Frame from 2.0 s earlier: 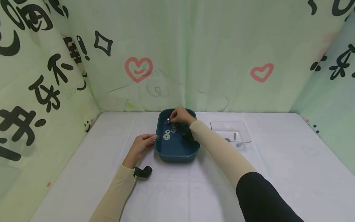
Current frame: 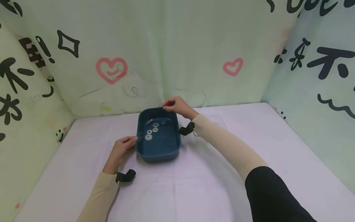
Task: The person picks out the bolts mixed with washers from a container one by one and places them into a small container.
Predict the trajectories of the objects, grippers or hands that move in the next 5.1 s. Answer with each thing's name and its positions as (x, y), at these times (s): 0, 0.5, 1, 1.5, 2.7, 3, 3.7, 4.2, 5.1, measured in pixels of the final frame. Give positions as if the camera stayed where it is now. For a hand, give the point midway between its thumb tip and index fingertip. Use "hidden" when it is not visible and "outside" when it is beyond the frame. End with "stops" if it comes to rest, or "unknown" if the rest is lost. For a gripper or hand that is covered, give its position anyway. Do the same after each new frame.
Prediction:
small silver bolt: (162, 107) (169, 102) (179, 99) (189, 98) (207, 104) (209, 108) (210, 118) (210, 126) (210, 126)
right hand: (168, 108) (175, 104) (184, 102) (194, 101) (212, 106) (214, 110) (216, 118) (215, 118) (211, 115)

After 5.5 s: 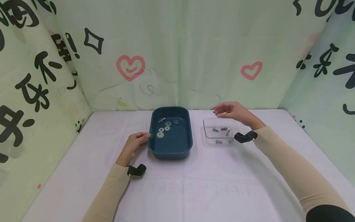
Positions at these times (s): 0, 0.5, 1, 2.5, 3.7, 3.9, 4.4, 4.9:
right hand: (219, 113) (204, 106) (190, 103) (167, 110) (168, 116) (168, 117) (169, 119) (170, 122)

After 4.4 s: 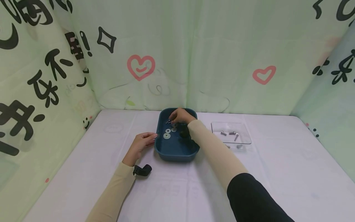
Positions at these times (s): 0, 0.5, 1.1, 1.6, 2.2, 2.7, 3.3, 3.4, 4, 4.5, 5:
small silver bolt: (169, 122) (169, 122) (170, 123) (170, 124) (170, 124) (169, 123) (168, 119) (168, 119) (173, 117) (175, 116) (177, 119)
right hand: (176, 121) (176, 124) (176, 126) (177, 127) (177, 126) (177, 124) (175, 120) (175, 119) (179, 118) (182, 117) (184, 119)

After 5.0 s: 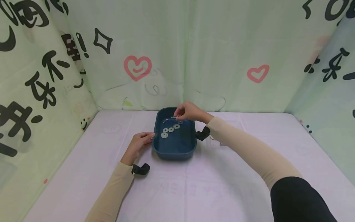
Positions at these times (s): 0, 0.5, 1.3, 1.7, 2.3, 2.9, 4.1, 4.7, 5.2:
small silver bolt: (174, 118) (177, 121) (192, 121) (202, 119) (215, 121) (224, 122) (215, 144) stops
right hand: (181, 118) (183, 122) (198, 123) (209, 122) (221, 123) (229, 124) (228, 124) (221, 118) (207, 111)

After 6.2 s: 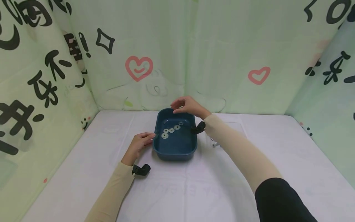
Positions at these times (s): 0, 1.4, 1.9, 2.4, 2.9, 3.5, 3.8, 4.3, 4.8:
small silver bolt: (165, 121) (165, 121) (165, 121) (165, 124) (166, 126) (165, 125) (165, 123) (166, 116) (168, 112)
right hand: (177, 109) (170, 119) (169, 122) (170, 125) (172, 126) (172, 125) (172, 123) (173, 117) (175, 113)

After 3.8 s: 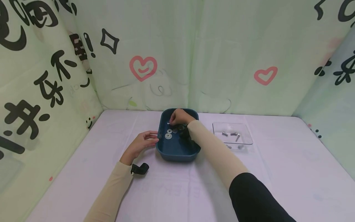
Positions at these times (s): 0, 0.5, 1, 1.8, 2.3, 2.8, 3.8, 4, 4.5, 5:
small silver bolt: (169, 123) (170, 116) (172, 112) (180, 114) (191, 114) (205, 113) (230, 120) (232, 123) (231, 135) (231, 135)
right hand: (176, 123) (177, 117) (179, 114) (186, 115) (198, 115) (211, 115) (235, 122) stops

